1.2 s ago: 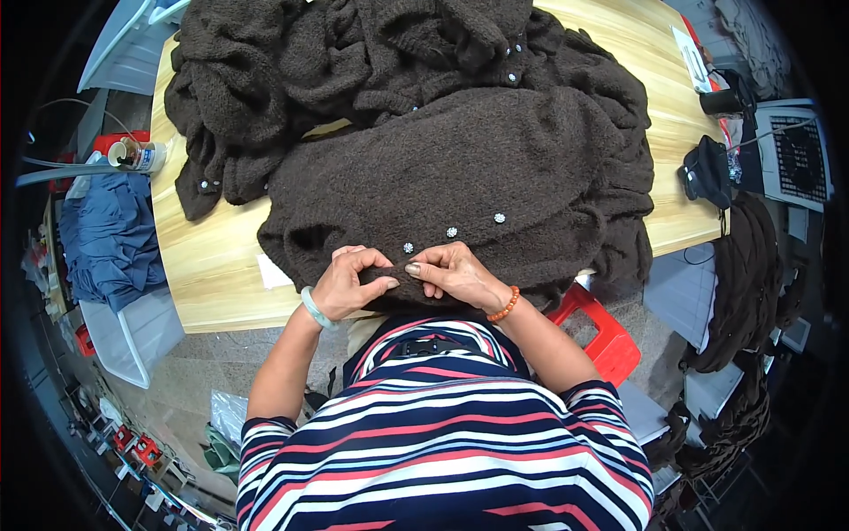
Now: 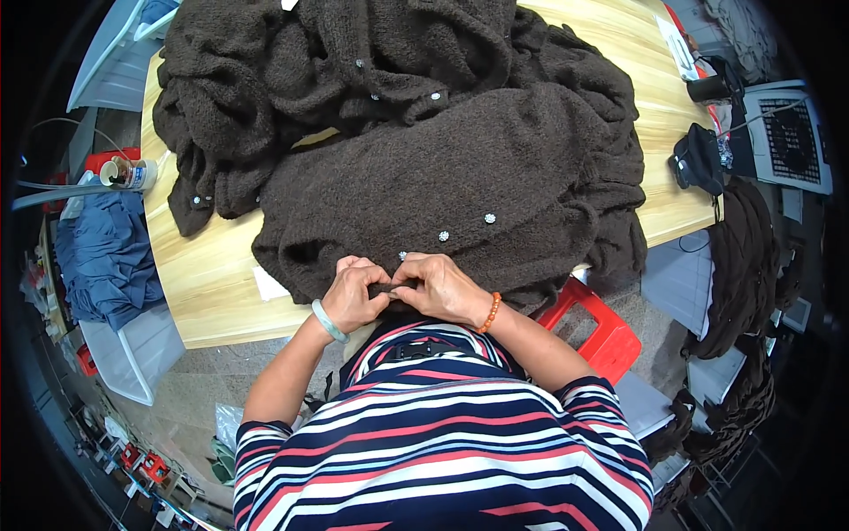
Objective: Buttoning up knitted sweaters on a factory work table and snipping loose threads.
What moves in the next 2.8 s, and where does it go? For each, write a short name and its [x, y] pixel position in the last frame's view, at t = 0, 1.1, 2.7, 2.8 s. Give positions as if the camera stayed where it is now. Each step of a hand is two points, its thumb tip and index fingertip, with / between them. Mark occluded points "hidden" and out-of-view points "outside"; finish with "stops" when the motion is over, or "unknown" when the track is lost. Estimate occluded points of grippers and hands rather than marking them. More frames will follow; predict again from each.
left hand: [388, 295]/[384, 287] [401, 257]/[401, 259] [390, 265]/[393, 260] [390, 265]/[393, 260]
right hand: [398, 293]/[402, 283] [411, 277]/[410, 261] stops

